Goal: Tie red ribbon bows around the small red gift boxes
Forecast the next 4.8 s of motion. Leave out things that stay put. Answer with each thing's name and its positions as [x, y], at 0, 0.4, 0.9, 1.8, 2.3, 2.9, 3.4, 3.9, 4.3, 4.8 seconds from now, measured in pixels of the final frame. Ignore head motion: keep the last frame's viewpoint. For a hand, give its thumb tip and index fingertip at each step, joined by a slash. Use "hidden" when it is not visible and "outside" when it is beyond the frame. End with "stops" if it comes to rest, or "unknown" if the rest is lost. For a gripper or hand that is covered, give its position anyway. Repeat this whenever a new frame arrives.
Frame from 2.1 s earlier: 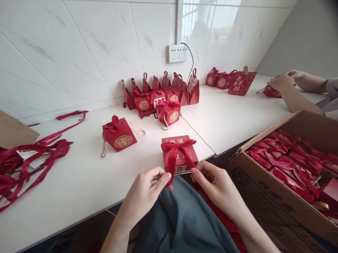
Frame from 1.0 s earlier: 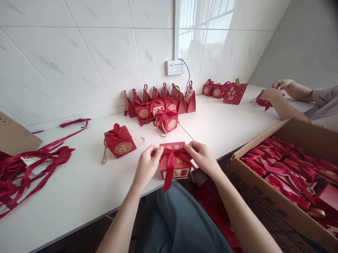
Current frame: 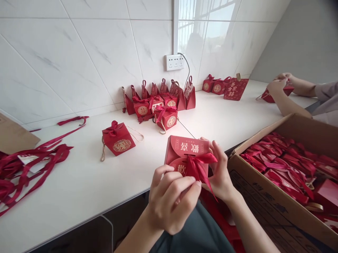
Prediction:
rectangular red gift box with gold characters and bow: [187, 159] [212, 155] outside outside outside [307, 137] [285, 132] [306, 127] [329, 122] hidden
left hand: [191, 185]/[199, 186] [176, 146]/[175, 146] [263, 178]/[277, 167] [274, 190]/[277, 177] [274, 188]/[277, 176] [277, 197]/[274, 178] [267, 183]/[271, 179] [270, 183]/[274, 180] [269, 184]/[272, 181] [271, 188]/[273, 181]
right hand: [190, 176]/[213, 142] [216, 170]/[249, 141] outside outside outside [306, 140]/[328, 128] [291, 131]/[295, 129] unknown

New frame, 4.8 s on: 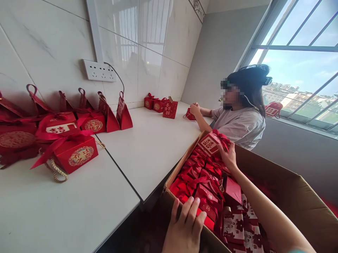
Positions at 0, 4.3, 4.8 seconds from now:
square red gift box with rope handles: hidden [5, 198] outside

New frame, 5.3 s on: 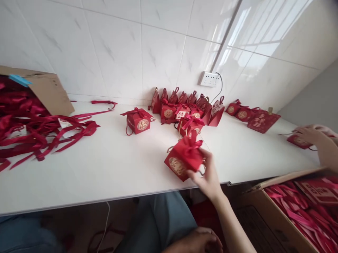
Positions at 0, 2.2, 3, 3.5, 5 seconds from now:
square red gift box with rope handles: [184, 159] [187, 166] [185, 165] [186, 166] [171, 167]
small red gift box with gold emblem and bow: [191, 126] [191, 126] [211, 140] [273, 135] [276, 138]
long red satin ribbon: hidden [188, 153] [190, 155] [190, 155] [170, 157]
left hand: [225, 243]/[227, 251] [119, 130]/[119, 134] [166, 163]/[161, 151] [165, 164]/[163, 153] [164, 165]/[160, 166]
right hand: [190, 169]/[198, 150] [276, 141]/[267, 147] [214, 146]/[217, 134] [243, 138]/[247, 138] [177, 156]/[175, 158]

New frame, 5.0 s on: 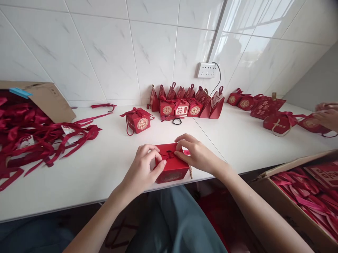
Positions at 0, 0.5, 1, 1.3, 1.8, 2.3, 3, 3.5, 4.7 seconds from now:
square red gift box with rope handles: [171, 163] [174, 167] [173, 170] [173, 170] [173, 170] [173, 170] [174, 171] [173, 174] [174, 178]
long red satin ribbon: [170, 153] [174, 155] [175, 156] [176, 143] [178, 137] [176, 159] [173, 163] stops
left hand: [165, 162]/[161, 164] [161, 157]/[155, 165] [128, 139]/[126, 148] [151, 111]/[167, 110] [152, 108]/[172, 100] [130, 116]/[129, 134] [163, 171]/[150, 170] [158, 164]/[149, 174] [153, 164]/[146, 174]
right hand: [177, 152]/[176, 154] [183, 153]/[193, 159] [209, 132]/[206, 139] [207, 108]/[181, 116] [214, 113]/[186, 110] [243, 116]/[229, 143] [182, 164]/[193, 167] [185, 163]/[190, 169] [187, 159]/[190, 167]

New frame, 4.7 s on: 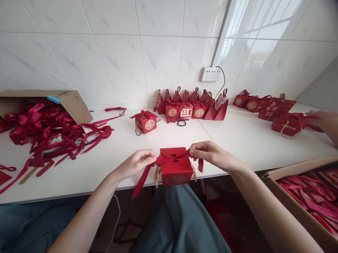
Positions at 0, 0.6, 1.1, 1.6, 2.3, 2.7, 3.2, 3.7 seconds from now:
left hand: [158, 157]/[153, 165] [163, 155]/[160, 161] [167, 152]/[168, 158] [177, 147]/[174, 146] [170, 153]/[174, 157] [174, 157]/[178, 157] [174, 152]/[176, 162] [172, 151]/[175, 163]
right hand: [188, 152]/[191, 160] [174, 152]/[171, 160] [172, 153]/[171, 150] [173, 156]/[178, 152] [175, 152]/[179, 153] [176, 152]/[178, 153] [178, 152]/[177, 153] [178, 158]/[178, 160]

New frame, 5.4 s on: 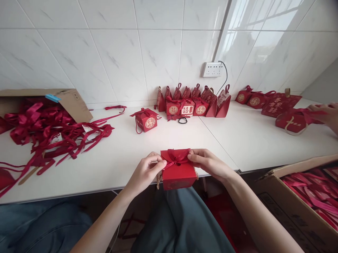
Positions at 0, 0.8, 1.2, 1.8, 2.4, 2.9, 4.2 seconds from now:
square red gift box with rope handles: [178, 169] [178, 171] [177, 170] [171, 164] [173, 166] [176, 169] [173, 169]
long red satin ribbon: [177, 160] [177, 160] [176, 159] [171, 156] [174, 158] [174, 162] [172, 162]
left hand: [166, 160]/[158, 172] [164, 162]/[156, 172] [171, 170]/[159, 148] [169, 165]/[169, 152] [164, 163]/[165, 161] [156, 159]/[158, 157] [162, 159]/[161, 160]
right hand: [186, 155]/[193, 162] [191, 158]/[199, 166] [199, 154]/[192, 148] [187, 172]/[189, 189] [191, 173]/[192, 193] [190, 209]/[190, 214] [175, 203]/[175, 185]

